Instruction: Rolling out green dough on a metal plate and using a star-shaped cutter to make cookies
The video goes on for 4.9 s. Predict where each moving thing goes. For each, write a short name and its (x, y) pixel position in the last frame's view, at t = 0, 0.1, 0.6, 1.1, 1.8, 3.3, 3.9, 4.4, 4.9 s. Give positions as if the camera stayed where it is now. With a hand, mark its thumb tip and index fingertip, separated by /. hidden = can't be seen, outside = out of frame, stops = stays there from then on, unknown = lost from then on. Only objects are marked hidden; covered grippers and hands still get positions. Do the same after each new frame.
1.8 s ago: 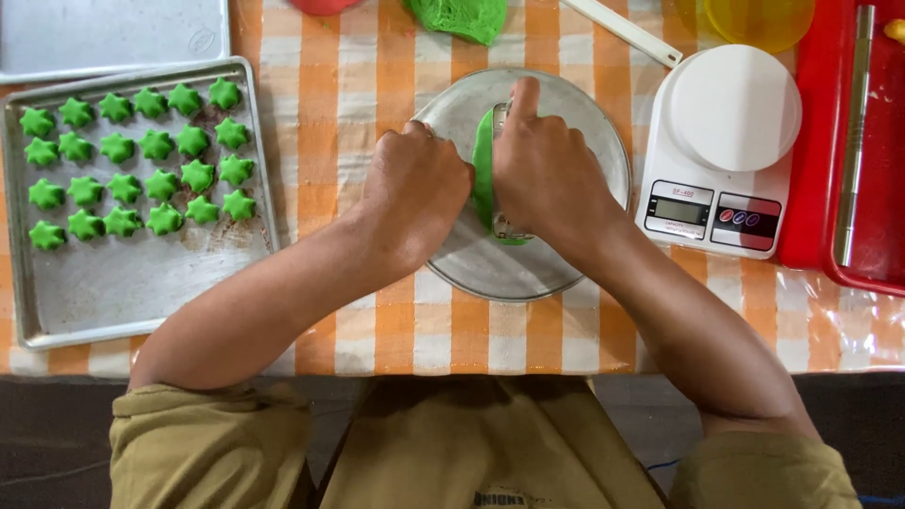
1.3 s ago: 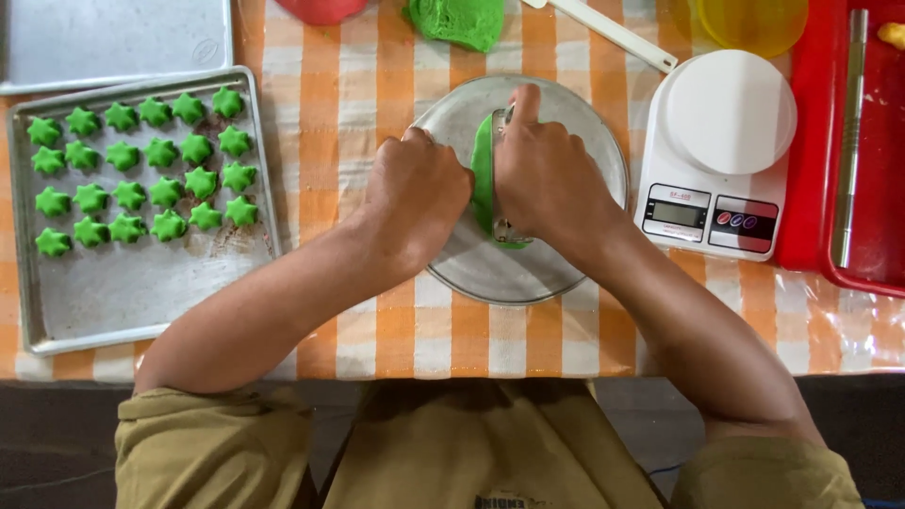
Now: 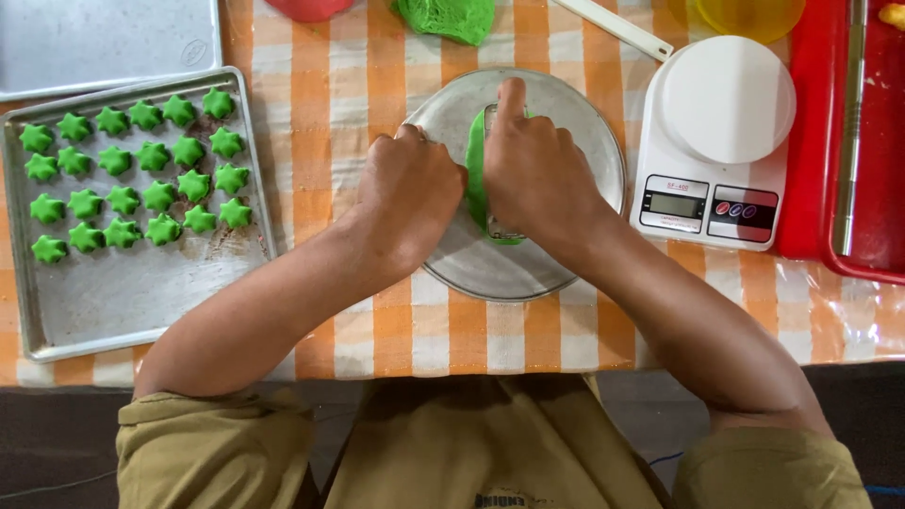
metal cookie cutter with black handle: (499, 171) (499, 170) (495, 167) (513, 170) (522, 170) stops
small piece of rolled green dough: (479, 175) (479, 175) (479, 175) (479, 175) (535, 171) (542, 172) (550, 163) (545, 154) (553, 141)
left hand: (413, 194)/(433, 206) (404, 198)/(429, 211) (402, 198)/(425, 212) (522, 194)/(514, 100) (530, 213)/(513, 116) (527, 221)/(519, 112) stops
right hand: (510, 156)/(506, 115) (511, 156)/(506, 121) (497, 137)/(501, 101) (544, 134)/(535, 109) (530, 127)/(526, 112) (545, 126)/(538, 119) (571, 137)/(548, 132) (557, 106)/(522, 88) (555, 113)/(504, 67)

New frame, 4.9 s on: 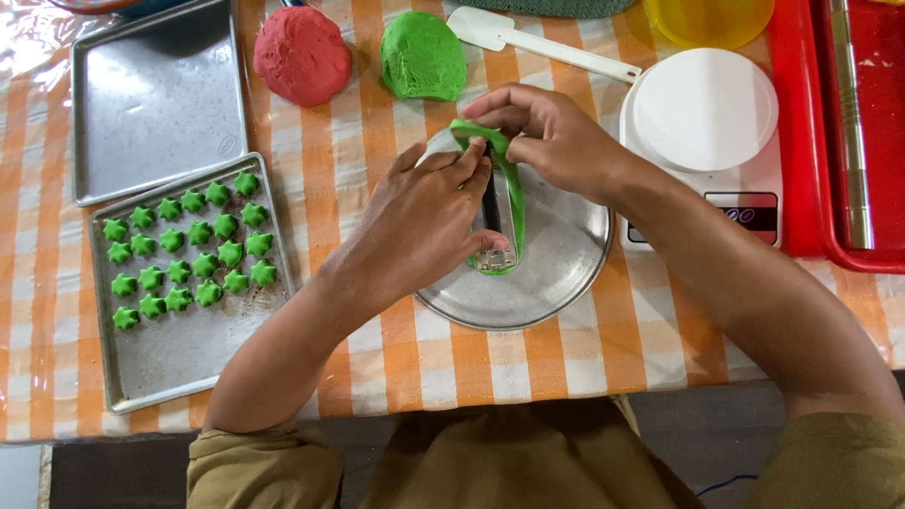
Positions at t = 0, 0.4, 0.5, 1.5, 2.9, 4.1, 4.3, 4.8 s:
small piece of rolled green dough: (513, 178) (512, 179) (511, 185) (527, 218) (429, 215) (456, 202) (449, 195) (372, 132)
left hand: (509, 248)/(487, 156) (508, 247)/(486, 156) (508, 246)/(490, 155) (508, 246)/(481, 158) (434, 217)/(421, 194) (459, 216)/(464, 207) (432, 202)/(441, 209) (337, 107)/(369, 76)
right hand: (517, 152)/(464, 120) (501, 135)/(496, 110) (502, 158)/(493, 154) (536, 247)/(535, 209) (454, 185)/(456, 143) (472, 186)/(469, 141) stops

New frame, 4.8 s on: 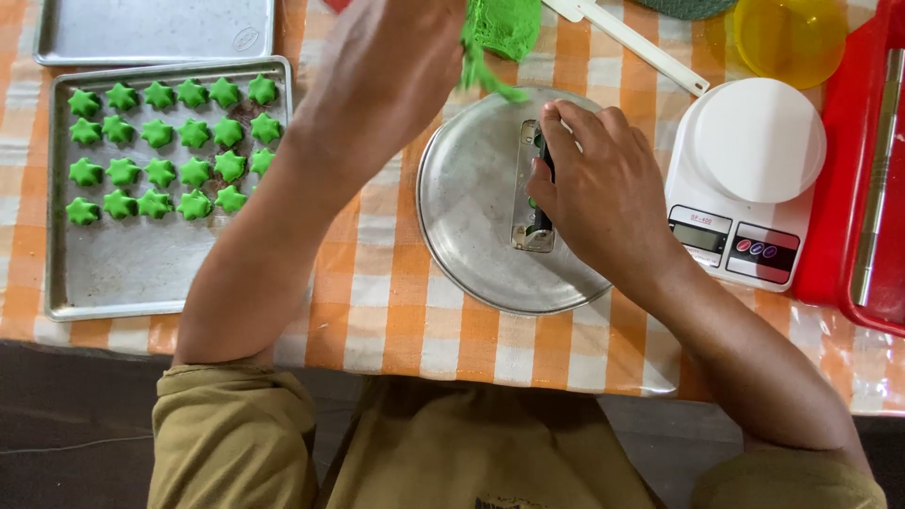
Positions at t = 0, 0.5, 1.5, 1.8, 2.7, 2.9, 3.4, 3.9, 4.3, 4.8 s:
metal cookie cutter with black handle: (536, 187) (537, 182) (537, 182) (537, 182) (538, 182) (538, 182) (537, 182) (538, 182) (543, 176) (553, 170)
small piece of rolled green dough: (481, 65) (571, 35) (743, 40) (740, 19) (645, 85) stops
left hand: (426, 26)/outside (573, 19)/outside (477, 252)/(487, 165) (461, 202)/(490, 163) (470, 203)/(486, 183) (474, 204)/(490, 181) (470, 205)/(493, 182) (471, 211)/(496, 176) (467, 203)/(497, 149) (466, 208)/(505, 184)
right hand: (538, 159)/(546, 111) (546, 143)/outside outside/(698, 53) (697, 6)/(700, 10) (529, 178)/(541, 105) (526, 180)/(545, 103) (526, 176)/(543, 110) (526, 178)/(542, 114) (536, 173)/(549, 104) (548, 166)/(558, 98)

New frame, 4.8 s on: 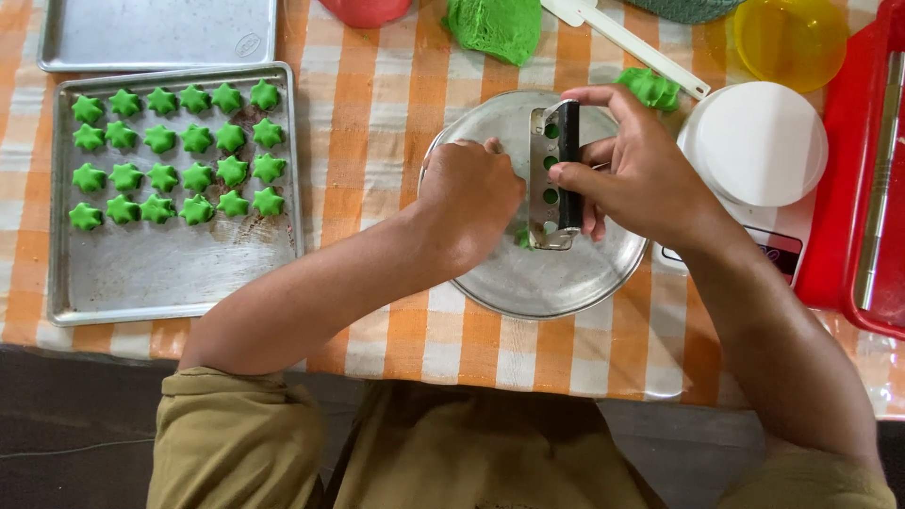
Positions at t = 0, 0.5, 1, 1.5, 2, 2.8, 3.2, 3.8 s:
left hand: (469, 213)/(508, 188) (502, 168)/(511, 179) (501, 180)/(511, 187) (507, 189)/(518, 186) (505, 185)/(507, 197) (495, 159)/(538, 110) (492, 158)/(537, 107) (488, 167)/(522, 129)
right hand: (553, 170)/(562, 103) (554, 165)/(556, 103) (558, 165)/(558, 102) (564, 161)/(558, 100) (558, 160)/(555, 98) (558, 146)/(551, 84) (554, 144)/(552, 80) (545, 146)/(537, 87)

